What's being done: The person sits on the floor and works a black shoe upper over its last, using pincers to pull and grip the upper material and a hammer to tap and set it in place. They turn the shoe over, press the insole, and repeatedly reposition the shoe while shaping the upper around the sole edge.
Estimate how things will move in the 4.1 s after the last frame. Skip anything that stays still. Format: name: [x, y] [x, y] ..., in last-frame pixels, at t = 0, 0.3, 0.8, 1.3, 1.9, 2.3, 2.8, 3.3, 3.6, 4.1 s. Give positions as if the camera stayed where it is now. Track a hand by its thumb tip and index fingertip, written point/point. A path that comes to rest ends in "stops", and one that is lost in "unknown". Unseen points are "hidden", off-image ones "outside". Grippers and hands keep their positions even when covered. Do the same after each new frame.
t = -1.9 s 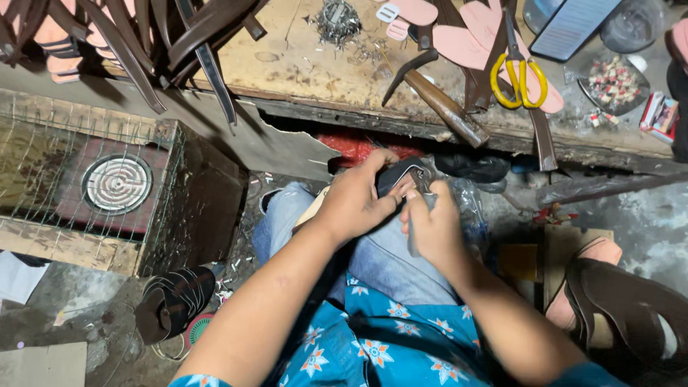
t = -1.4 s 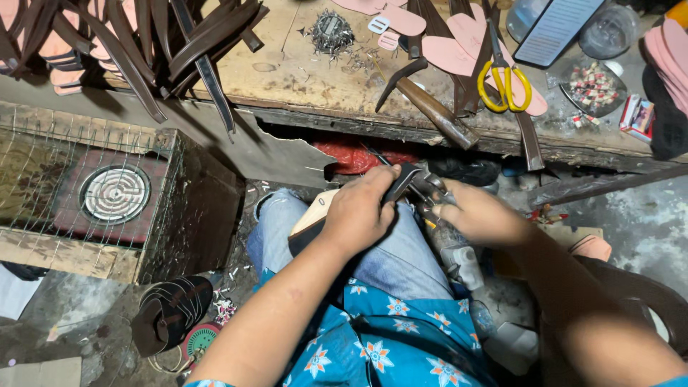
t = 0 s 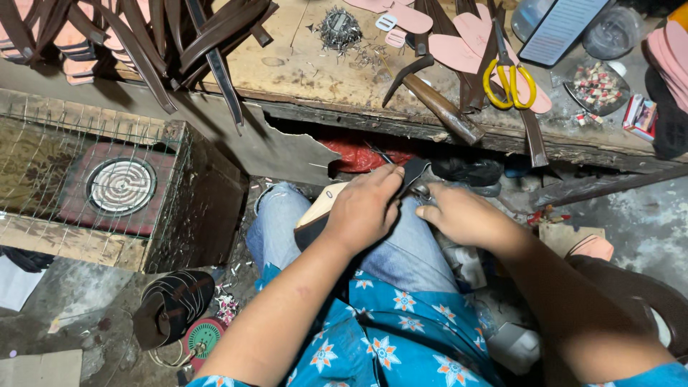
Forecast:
metal pincers with grey handles: [439, 202] [442, 213] [423, 192] [433, 194] [424, 204] [414, 210] [418, 210] [422, 205] [418, 204] [428, 200]
left hand: [395, 202]/[401, 171] [403, 212]/[409, 186] [395, 191]/[389, 167] [395, 193]/[397, 175] [399, 201]/[401, 177] [394, 200]/[387, 173] [392, 191]/[386, 163] [393, 194]/[388, 162] [390, 187]/[394, 157] [396, 204]/[409, 168]
right hand: [419, 212]/[425, 192] [432, 229]/[449, 213] [394, 183]/[420, 169] [421, 203]/[426, 183] [415, 214]/[432, 207] [404, 211]/[413, 202] [410, 221]/[414, 200] [407, 208]/[414, 200] [408, 209]/[418, 200] [433, 210]/[433, 203]

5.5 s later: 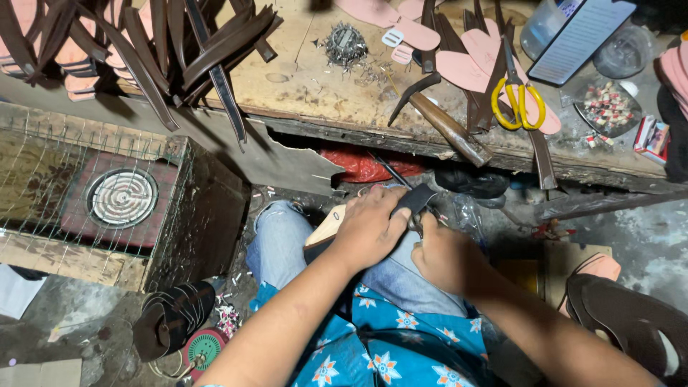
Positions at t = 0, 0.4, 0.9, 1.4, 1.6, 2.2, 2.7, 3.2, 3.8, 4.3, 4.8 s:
metal pincers with grey handles: [424, 230] [436, 229] [443, 225] [437, 225] [430, 225] [439, 226] [436, 228] [427, 229] [432, 227] [445, 227] [449, 227]
left hand: [404, 213]/[405, 192] [409, 221]/[402, 191] [409, 225]/[401, 192] [405, 221]/[404, 192] [402, 216]/[404, 189] [410, 219]/[404, 195] [411, 216]/[407, 190] [413, 205]/[408, 195] [413, 213]/[411, 196] [421, 222]/[413, 200] [424, 222]/[414, 201]
right hand: [420, 247]/[425, 225] [431, 244]/[433, 223] [438, 239]/[441, 222] [422, 229]/[434, 219] [418, 224]/[423, 217] [432, 238]/[429, 213] [419, 227]/[427, 223] [424, 246]/[436, 231] [423, 222]/[429, 215] [435, 234]/[449, 228] [436, 243]/[444, 231]

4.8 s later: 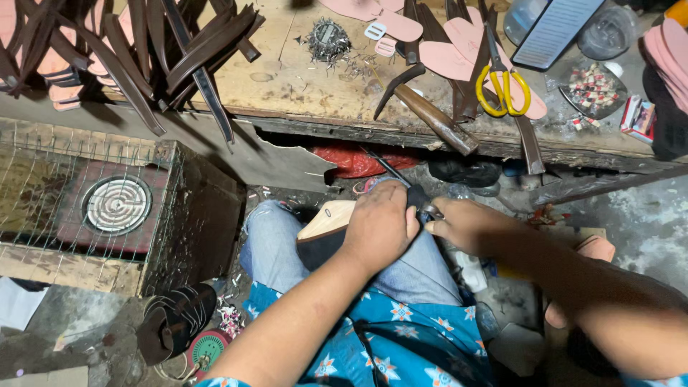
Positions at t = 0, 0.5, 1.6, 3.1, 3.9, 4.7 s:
left hand: [414, 213]/[403, 193] [412, 202]/[401, 190] [407, 215]/[402, 188] [420, 220]/[413, 197] [421, 225]/[414, 199] [409, 225]/[401, 195]
right hand: [429, 233]/[436, 221] [423, 218]/[431, 209] [426, 218]/[432, 216] [440, 232]/[451, 222] [433, 234]/[444, 228] [432, 241]/[441, 225]

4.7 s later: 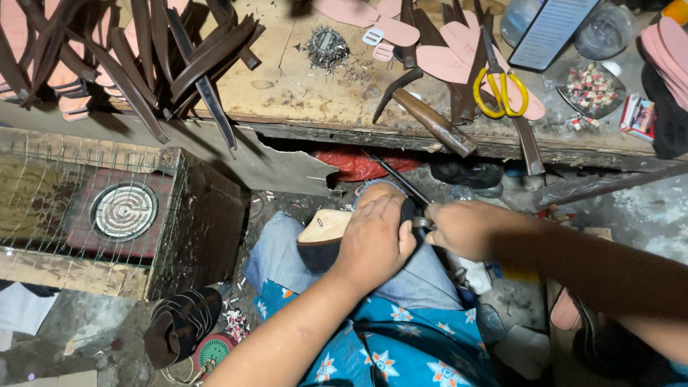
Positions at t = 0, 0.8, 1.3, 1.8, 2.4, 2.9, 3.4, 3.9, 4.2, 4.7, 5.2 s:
black shoe on wooden last with pink insole: [356, 234] [355, 234] [351, 226] [353, 230] [354, 215] [357, 212] [358, 216] [358, 214] [364, 216] [366, 223] [361, 219]
metal pincers with grey handles: [437, 225] [434, 225] [416, 224] [426, 225] [392, 266] [413, 212] [424, 210] [410, 263] [425, 226] [436, 223] [420, 224]
left hand: [408, 227]/[400, 197] [403, 229]/[399, 203] [390, 209]/[390, 195] [395, 223]/[391, 200] [390, 204]/[392, 178] [379, 200]/[387, 179] [388, 208]/[397, 189] [383, 203]/[388, 180] [392, 211]/[399, 189] [398, 222]/[404, 195] [395, 215]/[396, 189]
right hand: [433, 243]/[442, 227] [425, 249]/[426, 235] [405, 231]/[412, 225] [411, 256]/[422, 244] [386, 282]/[388, 260] [400, 231]/[406, 222] [418, 230]/[431, 218] [394, 280]/[406, 276] [407, 242]/[413, 237] [429, 248]/[451, 247] [399, 226]/[400, 229]

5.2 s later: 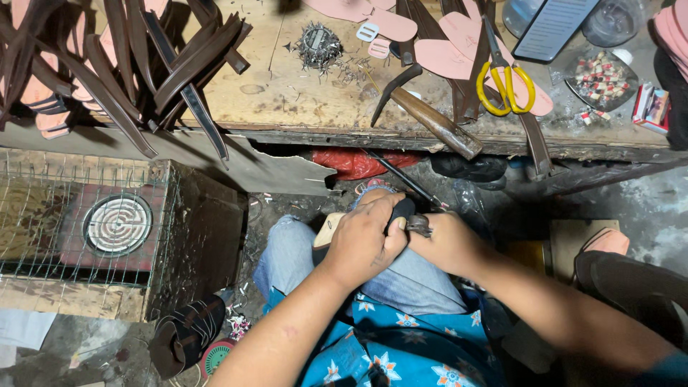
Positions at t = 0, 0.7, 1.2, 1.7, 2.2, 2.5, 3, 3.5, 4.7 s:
metal pincers with grey handles: [426, 231] [421, 250] [479, 89] stops
wooden-handled cobbler's hammer: [423, 112] [423, 112] [423, 112] [419, 111] [495, 198] [477, 221] [480, 236] [476, 211] [460, 237]
left hand: [400, 224]/[400, 196] [405, 226]/[405, 207] [412, 226]/[412, 199] [409, 227]/[400, 218] [407, 224]/[401, 213] [409, 224]/[402, 210] [417, 227]/[413, 209] [416, 230]/[412, 211] [367, 200]/[369, 174]
right hand: [403, 232]/[404, 234] [392, 253]/[410, 266] [460, 104]/[480, 82] [413, 135]/[420, 95] [477, 219]/[468, 215] [462, 232]/[464, 227] [469, 234]/[457, 219] [444, 222]/[451, 215] [433, 245]/[436, 250]

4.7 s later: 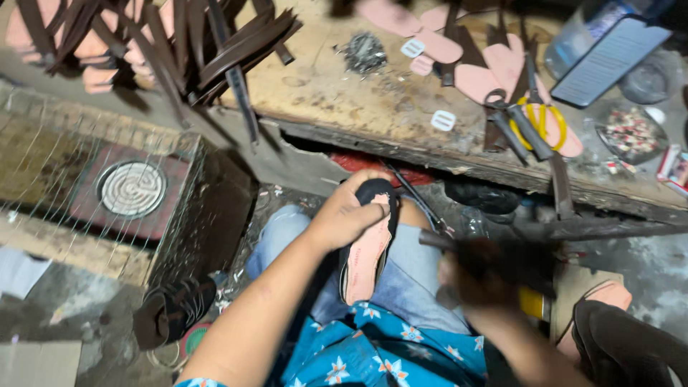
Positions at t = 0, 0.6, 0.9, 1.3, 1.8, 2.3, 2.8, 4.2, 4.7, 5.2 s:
black shoe on wooden last with pink insole: [367, 242] [354, 250] [356, 247] [357, 247] [356, 246] [356, 246] [342, 249] [360, 255] [355, 242] [353, 248]
wooden-handled cobbler's hammer: [473, 260] [396, 233] [488, 249] [455, 254] [395, 233] [545, 235] [480, 213] [507, 246] [479, 241] [461, 234]
left hand: [386, 209]/[392, 183] [342, 164]/[369, 183] [346, 164]/[371, 182] [347, 164]/[371, 182] [344, 160]/[371, 178] [344, 162]/[375, 183] [354, 222]/[360, 202] [396, 255]/[394, 225] [381, 254]/[377, 208] [387, 262]/[381, 221]
right hand: [442, 264]/[444, 270] [405, 250]/[411, 243] [414, 249]/[417, 240] [391, 249]/[399, 226] [401, 261]/[409, 244] [426, 236]/[433, 214] [472, 241]/[467, 218] [493, 253]/[489, 244] [466, 238]/[458, 247] [452, 237]/[459, 248]

